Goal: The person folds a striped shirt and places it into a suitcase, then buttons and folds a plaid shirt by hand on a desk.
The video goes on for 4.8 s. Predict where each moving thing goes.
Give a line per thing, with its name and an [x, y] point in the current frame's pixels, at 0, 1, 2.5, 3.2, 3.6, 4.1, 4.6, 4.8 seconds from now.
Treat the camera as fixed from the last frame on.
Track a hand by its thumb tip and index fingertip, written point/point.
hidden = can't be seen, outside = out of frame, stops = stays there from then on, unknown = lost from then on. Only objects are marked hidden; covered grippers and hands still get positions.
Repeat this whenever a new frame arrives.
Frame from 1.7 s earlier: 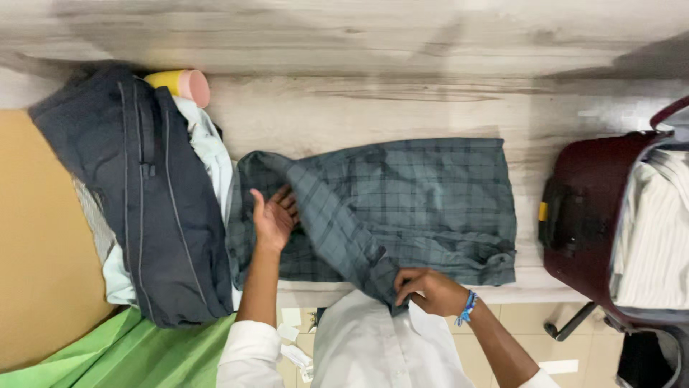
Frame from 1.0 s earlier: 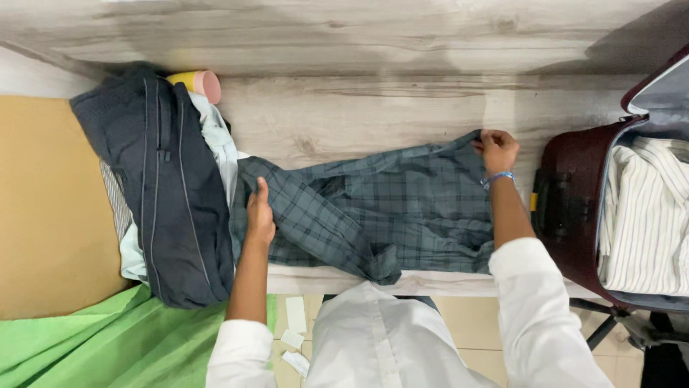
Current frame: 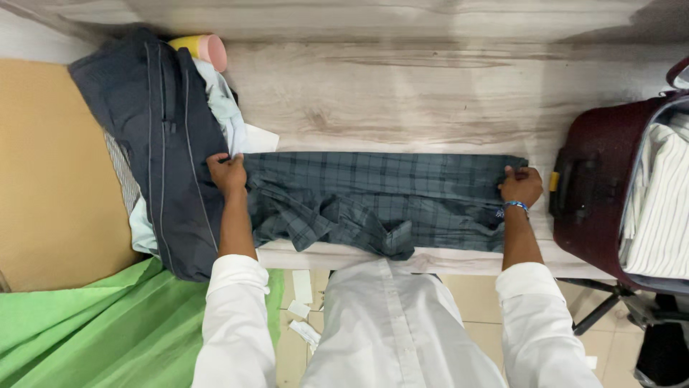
dark teal plaid shirt: [377, 200] [389, 196] [371, 191] [379, 188] [388, 192] [399, 189] [405, 189] [413, 187]
left hand: [241, 153]/[225, 154] [273, 202]/[284, 178] [260, 148]/[247, 143] [319, 179]/[308, 155] [494, 199]/[493, 178] [478, 180]/[472, 178] [471, 177]/[476, 171] [478, 184]/[485, 169]
right hand: [505, 167]/[517, 168] [410, 241]/[407, 230] [498, 172]/[504, 167] [494, 194]/[497, 189] [498, 190]/[498, 188] [506, 191]/[509, 182] [500, 195]/[502, 190] [502, 196]/[507, 192]

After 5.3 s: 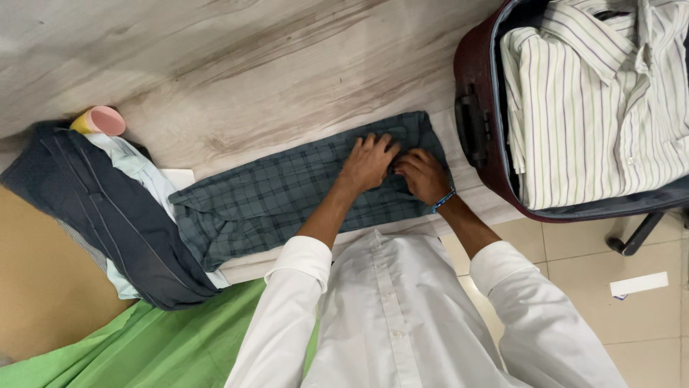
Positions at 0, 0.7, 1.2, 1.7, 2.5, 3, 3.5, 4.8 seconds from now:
dark teal plaid shirt: [306, 189] [308, 190] [308, 190] [309, 190] [312, 190] [310, 189] [328, 183] [282, 210]
left hand: [380, 172]/[394, 148] [386, 150]/[381, 145] [384, 152]/[385, 146] [385, 153]/[384, 145] [387, 150]/[387, 143] [376, 166]/[370, 160] [331, 219]/[309, 192] [297, 202]/[333, 192]
right hand: [402, 172]/[399, 168] [390, 154]/[394, 149] [389, 154]/[391, 151] [389, 154]/[392, 147] [393, 153]/[394, 148] [421, 149]/[418, 137] [404, 187]/[415, 157] [336, 235]/[337, 213]

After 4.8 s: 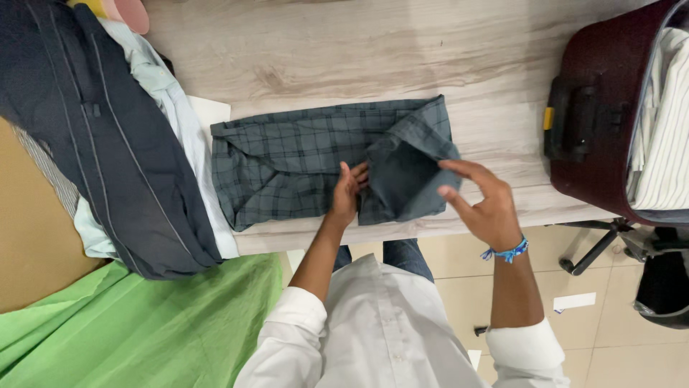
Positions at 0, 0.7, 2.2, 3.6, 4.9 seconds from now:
dark teal plaid shirt: [339, 162] [339, 161] [331, 160] [391, 152] [366, 172]
left hand: [342, 160]/[373, 160] [357, 174]/[359, 168] [367, 183]/[346, 160] [329, 189]/[352, 176] [309, 130]/[314, 133]
right hand: [442, 187]/[449, 163] [407, 176]/[419, 154] [421, 159]/[431, 149] [400, 189]/[402, 170] [404, 136]/[403, 126]

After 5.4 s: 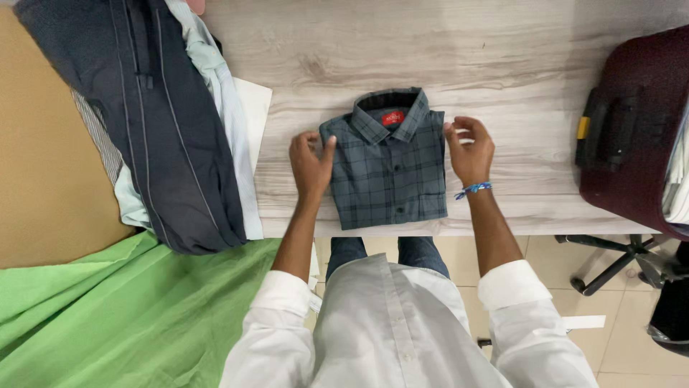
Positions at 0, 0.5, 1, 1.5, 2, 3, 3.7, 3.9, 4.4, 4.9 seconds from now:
dark teal plaid shirt: [388, 164] [387, 169] [385, 167] [407, 179] [612, 231] outside outside outside stops
left hand: [335, 139]/[318, 136] [330, 148]/[329, 161] [333, 161]/[325, 159] [364, 190]/[360, 171] [523, 228]/[519, 204] outside [657, 196]/outside [677, 197]/outside [532, 202]/[514, 166] [393, 197]/[377, 169]
right hand: [442, 128]/[457, 119] [428, 154]/[445, 146] [427, 168]/[453, 159] [439, 194]/[442, 177] [648, 252]/[663, 224] outside outside outside [622, 191]/[674, 159] [473, 196]/[487, 171]

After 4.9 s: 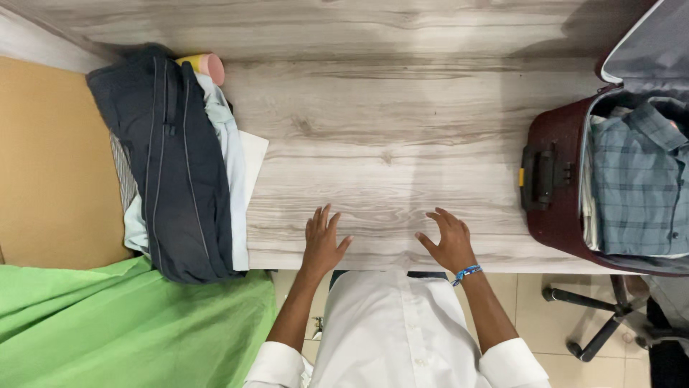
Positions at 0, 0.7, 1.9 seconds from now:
navy track pants with piping: [167, 164] [167, 164] [187, 166]
left hand: [351, 237]/[338, 213] [329, 239]/[316, 212] [227, 184]/[225, 179]
right hand: [418, 236]/[428, 214] [408, 245]/[411, 209] [407, 241]/[412, 205]

